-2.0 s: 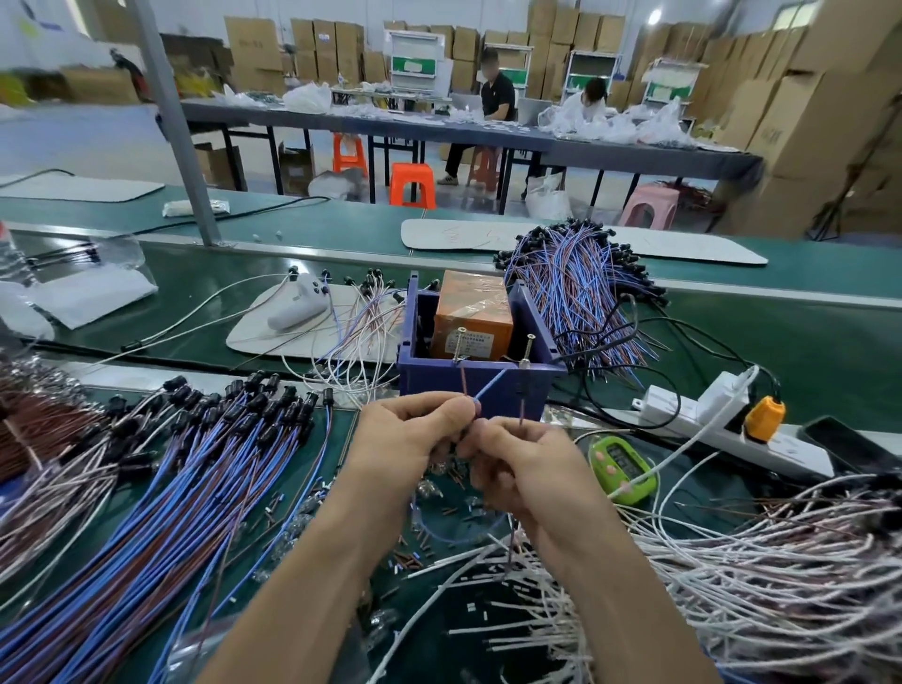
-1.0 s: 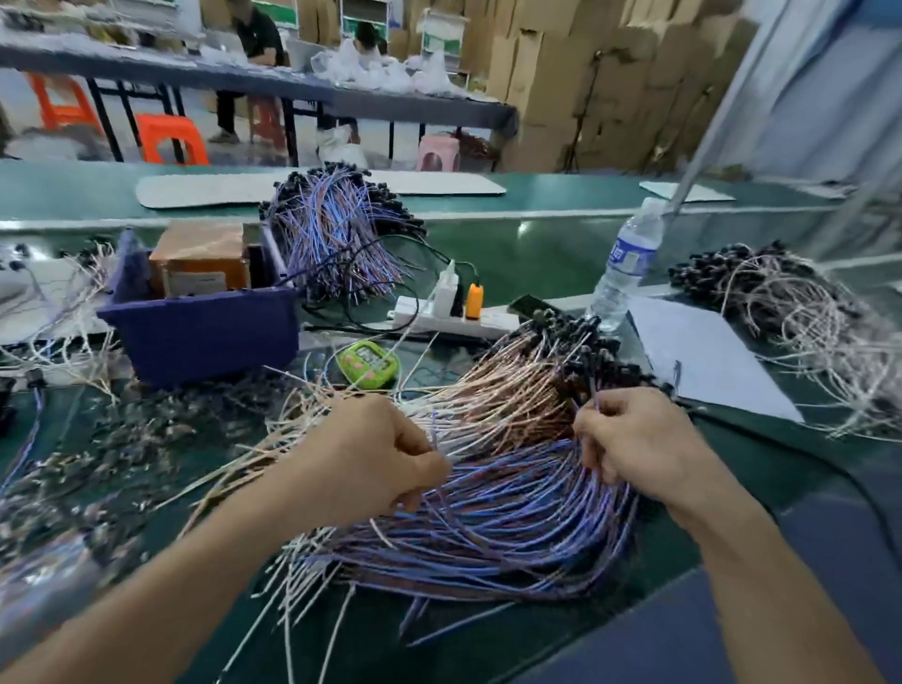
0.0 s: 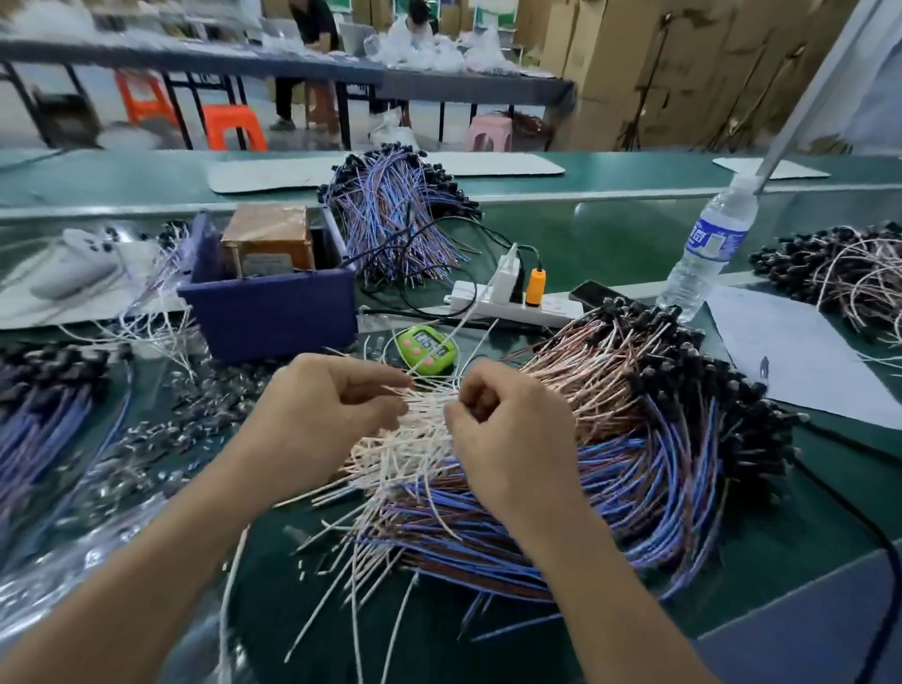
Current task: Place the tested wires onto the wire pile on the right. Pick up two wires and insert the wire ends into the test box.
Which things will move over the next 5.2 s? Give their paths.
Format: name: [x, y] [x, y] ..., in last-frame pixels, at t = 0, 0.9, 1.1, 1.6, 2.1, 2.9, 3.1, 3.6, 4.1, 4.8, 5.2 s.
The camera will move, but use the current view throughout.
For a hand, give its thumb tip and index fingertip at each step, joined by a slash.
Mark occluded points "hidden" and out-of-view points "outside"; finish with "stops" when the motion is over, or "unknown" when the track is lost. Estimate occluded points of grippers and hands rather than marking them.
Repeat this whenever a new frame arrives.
blue and brown wire pair with black socket: hidden hidden [110, 460] [80, 419] [174, 375] [276, 435] [270, 424] [236, 433] [266, 441] [277, 447] [247, 457]
left hand: [398, 405]/[411, 399] [74, 440]/[53, 426] [56, 440]/[56, 445] [62, 417]/[58, 394] [117, 426]/[119, 412] [171, 460]/[183, 450] [180, 442]/[176, 434] [125, 416]/[135, 410] [108, 426]/[121, 400] [101, 423]/[124, 405] [228, 380]/[234, 348]
right hand: [445, 401]/[464, 413] [111, 403]/[100, 414] [116, 386]/[132, 403] [76, 355]/[75, 374] [242, 257]/[193, 287] [230, 419]/[191, 428] [196, 414]/[187, 412] [191, 427]/[199, 441] [214, 431]/[209, 446] [248, 388]/[239, 404] [223, 371]/[230, 395]

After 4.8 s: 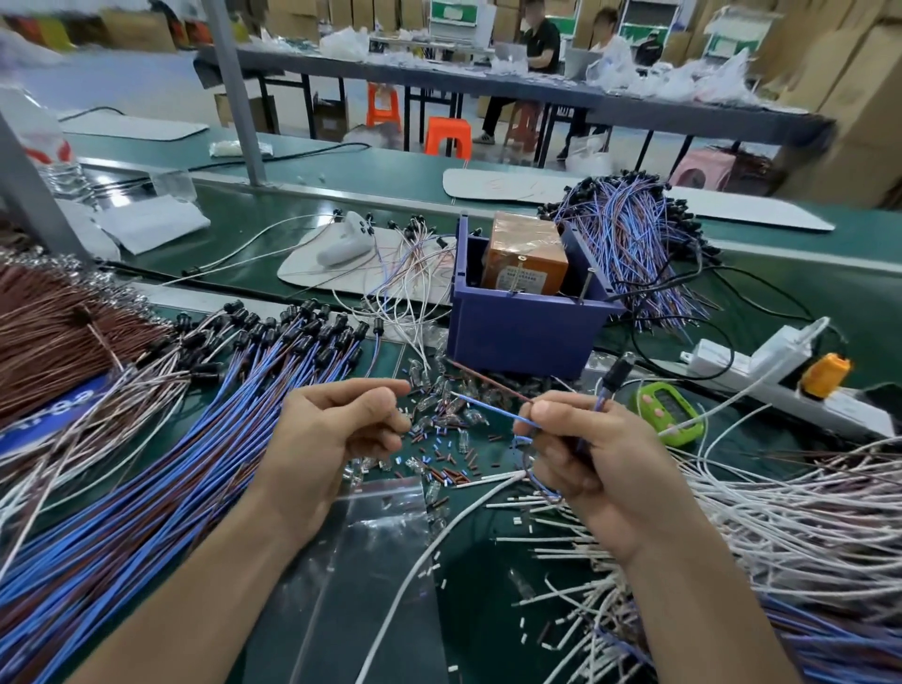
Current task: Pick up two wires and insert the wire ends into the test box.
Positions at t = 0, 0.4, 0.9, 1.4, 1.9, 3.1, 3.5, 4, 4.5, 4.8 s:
blue and brown wire pair with black socket: [547, 489] [526, 493] [485, 546] [488, 562] [496, 533] [531, 471] [550, 461] [556, 434] [551, 442] [548, 443]
left hand: [391, 402]/[406, 390] [527, 405]/[534, 371] [515, 396]/[534, 398] [519, 391]/[519, 406] [495, 390]/[495, 396] [454, 363]/[463, 355] [478, 324]/[487, 317] [481, 315]/[495, 320] [492, 321]/[504, 332] [491, 321]/[501, 332]
right hand: [529, 415]/[514, 427] [519, 392]/[518, 419] [501, 445]/[484, 425] [503, 412]/[478, 449] [473, 438]/[500, 431] [570, 384]/[584, 392] [608, 362]/[592, 383] [620, 349]/[604, 358] [611, 349]/[598, 359] [608, 351]/[596, 362]

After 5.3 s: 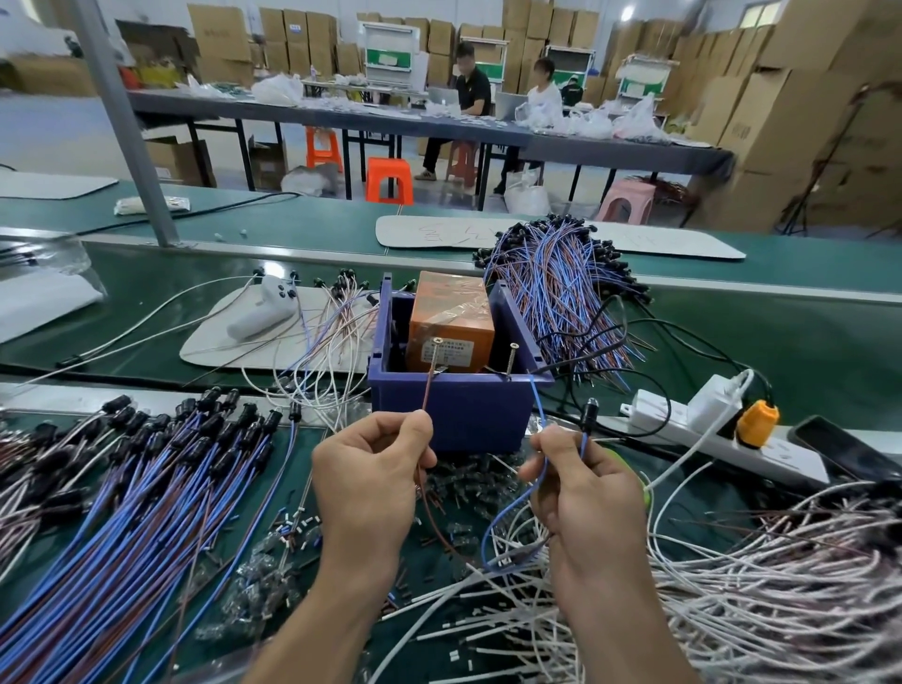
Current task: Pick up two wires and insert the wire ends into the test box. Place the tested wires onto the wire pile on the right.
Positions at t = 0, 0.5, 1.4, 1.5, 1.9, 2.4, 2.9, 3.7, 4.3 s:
blue and brown wire pair with black socket: [485, 550] [484, 542] [484, 544] [483, 544] [491, 543] [469, 561] [550, 511] outside hidden
left hand: [424, 412]/[432, 427] [415, 410]/[425, 418] [423, 411]/[432, 418] [422, 411]/[432, 418] [422, 412]/[430, 419] [486, 455]/[489, 454] [424, 426]/[430, 444] outside [690, 659]/[690, 544]
right hand: [544, 431]/[530, 446] [542, 417]/[529, 428] [540, 418]/[527, 435] [535, 417]/[525, 433] [546, 419]/[535, 433] [484, 428]/[479, 436] [678, 407]/[640, 401] outside outside/[855, 653]

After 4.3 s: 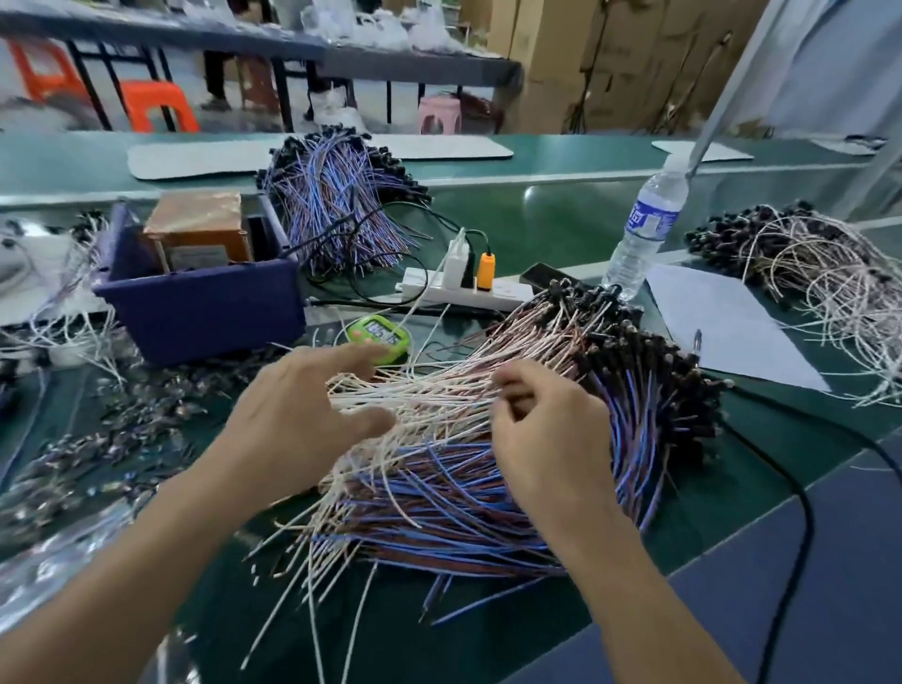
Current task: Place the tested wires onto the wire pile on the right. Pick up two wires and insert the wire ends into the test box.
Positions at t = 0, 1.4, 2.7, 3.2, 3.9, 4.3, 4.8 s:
blue and brown wire pair with black socket: hidden outside [187, 434] [197, 441] [159, 442] [156, 452] [209, 410]
left hand: [396, 414]/[392, 345] outside [133, 432]/[112, 405] [56, 415]/[39, 393] [106, 418]/[111, 418] [84, 409]/[96, 409] [102, 305]/[99, 301]
right hand: [495, 399]/[487, 375] outside [128, 423]/[153, 442] [154, 410]/[139, 442] [101, 429]/[112, 445] [111, 422]/[109, 424] [263, 287]/[264, 296]

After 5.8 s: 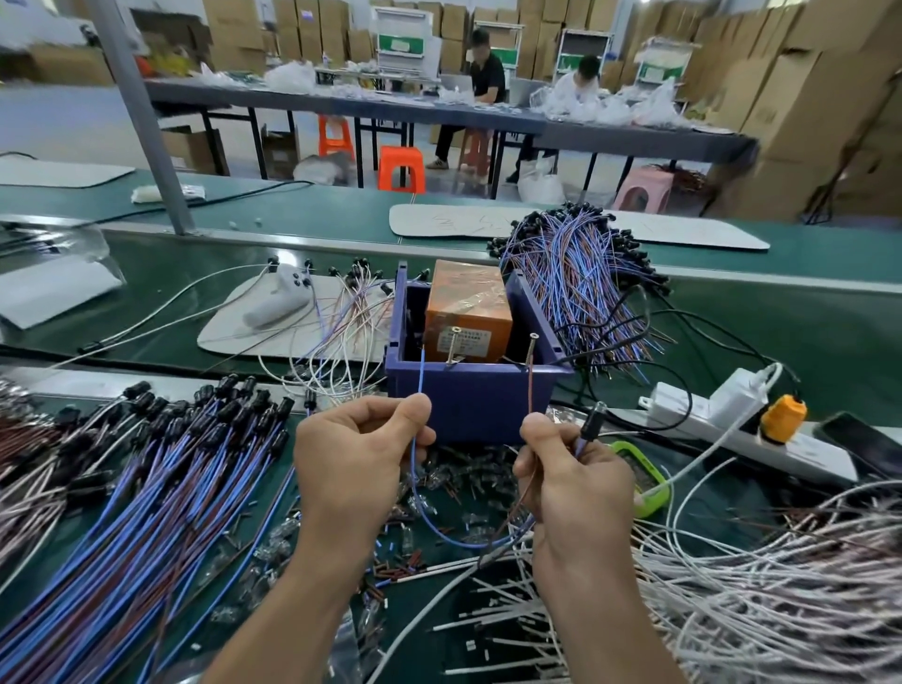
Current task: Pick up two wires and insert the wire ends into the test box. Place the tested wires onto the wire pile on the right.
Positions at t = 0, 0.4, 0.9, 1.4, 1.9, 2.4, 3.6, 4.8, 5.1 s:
blue and brown wire pair with black socket: [476, 546] [476, 550] [474, 552] [480, 556] [547, 624] outside hidden hidden hidden
left hand: [425, 391]/[423, 399] [438, 397]/[438, 408] [451, 407]/[453, 411] [440, 402]/[449, 409] [553, 466]/[568, 489] [671, 631]/[670, 653] [678, 616]/[682, 633] [223, 468]/[211, 435] [223, 465]/[212, 435]
right hand: [528, 412]/[532, 433] [523, 415]/[526, 437] [530, 417]/[534, 431] [521, 424]/[531, 452] [535, 468]/[543, 500] outside [698, 575]/[699, 604] [262, 421]/[289, 432] [287, 415]/[284, 426]

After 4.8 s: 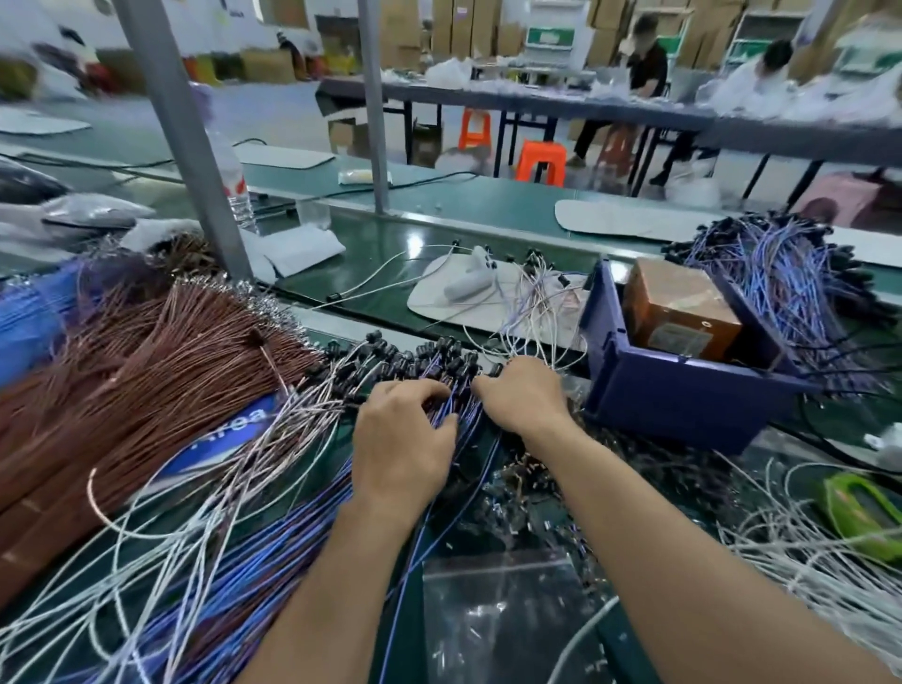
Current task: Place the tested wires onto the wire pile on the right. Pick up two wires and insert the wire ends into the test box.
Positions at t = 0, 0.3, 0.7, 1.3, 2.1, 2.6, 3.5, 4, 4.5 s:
blue and brown wire pair with black socket: hidden [463, 443] [468, 453] [638, 457] [657, 673] [677, 670] [686, 654] [703, 557] [709, 563]
left hand: [452, 411]/[445, 381] [452, 408]/[446, 382] [449, 408]/[445, 382] [565, 459]/[564, 476] [588, 483]/[607, 466] [544, 436]/[567, 423] [639, 476]/[659, 463] [663, 375]/[687, 389] [674, 380]/[687, 414]
right hand: [476, 379]/[494, 393] [494, 378]/[492, 387] [495, 389]/[501, 394] [741, 355]/[712, 355] [601, 508]/[607, 522] [633, 494]/[630, 515] [653, 479]/[646, 492] [766, 449]/[749, 453] [775, 449]/[759, 453]

